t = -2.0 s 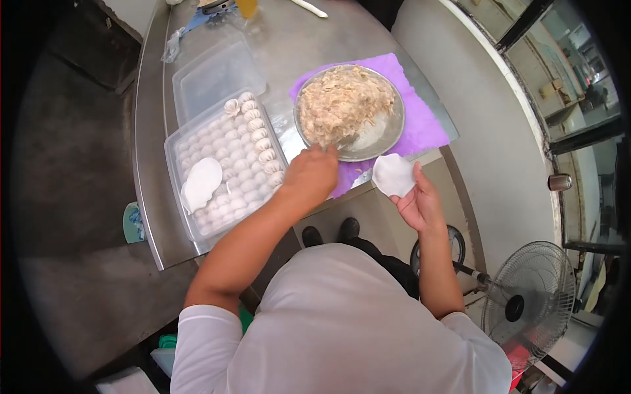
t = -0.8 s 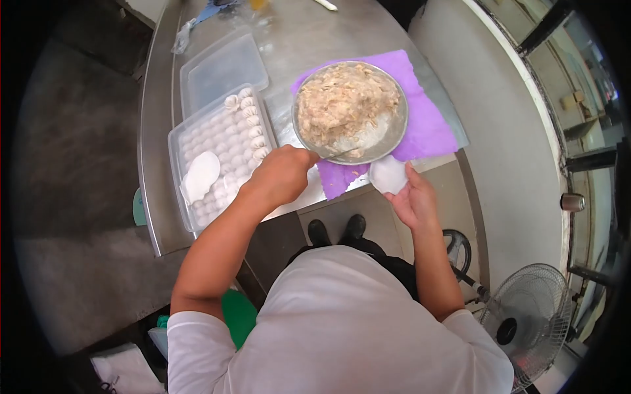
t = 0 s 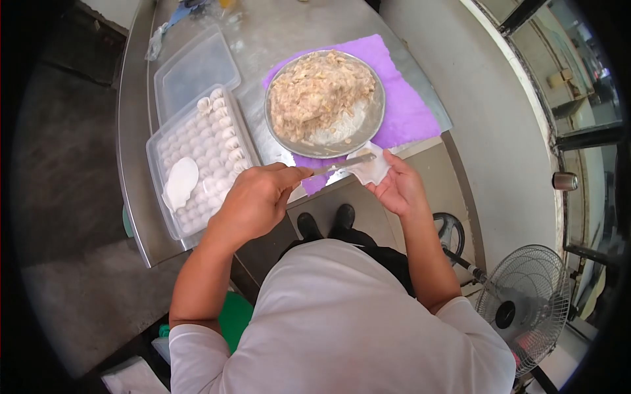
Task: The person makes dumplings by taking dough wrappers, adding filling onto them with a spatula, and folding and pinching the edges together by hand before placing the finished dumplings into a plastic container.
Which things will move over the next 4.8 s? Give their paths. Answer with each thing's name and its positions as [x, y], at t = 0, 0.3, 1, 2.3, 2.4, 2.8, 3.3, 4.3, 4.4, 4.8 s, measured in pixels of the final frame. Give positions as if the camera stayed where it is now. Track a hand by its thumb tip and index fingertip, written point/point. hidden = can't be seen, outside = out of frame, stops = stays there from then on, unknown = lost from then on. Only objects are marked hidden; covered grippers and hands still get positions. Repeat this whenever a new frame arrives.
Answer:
metal spatula: [327, 169] [330, 174] [285, 143] [335, 164] [340, 170] [340, 167] [330, 166] [317, 165] [323, 171] [275, 150]
white dumpling wrapper: [369, 164] [368, 163] [372, 169] [373, 154] [375, 155] [378, 154] [377, 161] [374, 162] stops
left hand: [289, 191]/[310, 173] [292, 196]/[314, 174] [267, 167]/[286, 151] [300, 182]/[319, 167] [307, 185]/[325, 172] [307, 184]/[326, 172] [294, 182]/[314, 165] [279, 185]/[298, 171] [284, 187]/[302, 175] [248, 171]/[264, 154]
right hand: [387, 150]/[368, 147] [388, 149]/[368, 147] [391, 157]/[376, 155] [392, 139]/[373, 136] [394, 140]/[376, 138] [398, 139]/[379, 137] [399, 147]/[376, 145] [400, 146]/[375, 144] [400, 145]/[373, 143] [394, 152]/[374, 149]

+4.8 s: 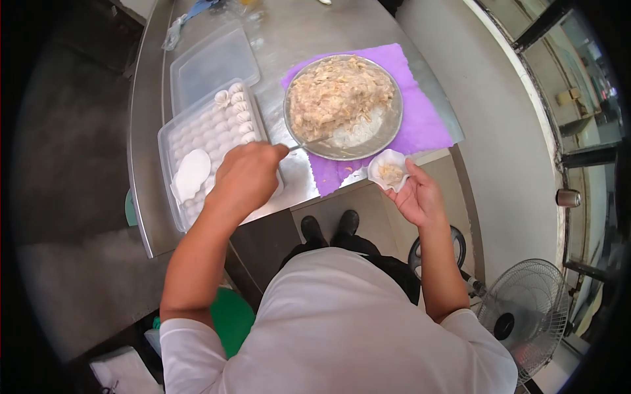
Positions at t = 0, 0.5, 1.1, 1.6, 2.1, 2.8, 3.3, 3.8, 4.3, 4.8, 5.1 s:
metal spatula: [293, 149] [317, 165] [309, 157] [296, 151] stops
white dumpling wrapper: [388, 170] [375, 174] [383, 170] [336, 165] [250, 220] [179, 285] [171, 288] [172, 294] [174, 296] stops
left hand: [267, 167]/[284, 150] [282, 179]/[307, 168] [286, 176]/[305, 163] [316, 158]/[323, 160] [240, 242]/[248, 214] [200, 302]/[183, 279] [178, 300]/[172, 282] [189, 308]/[181, 293] [182, 307]/[175, 290] [178, 305]/[173, 290] [177, 310]/[171, 295]
right hand: [410, 159]/[391, 155] [395, 161]/[376, 159] [401, 157]/[383, 154] [347, 184]/[342, 154] [271, 243]/[256, 205] [192, 301]/[183, 260] [189, 299]/[185, 285] [186, 302]/[182, 295] [184, 303]/[180, 296] [186, 306]/[181, 302] [188, 309]/[183, 305]

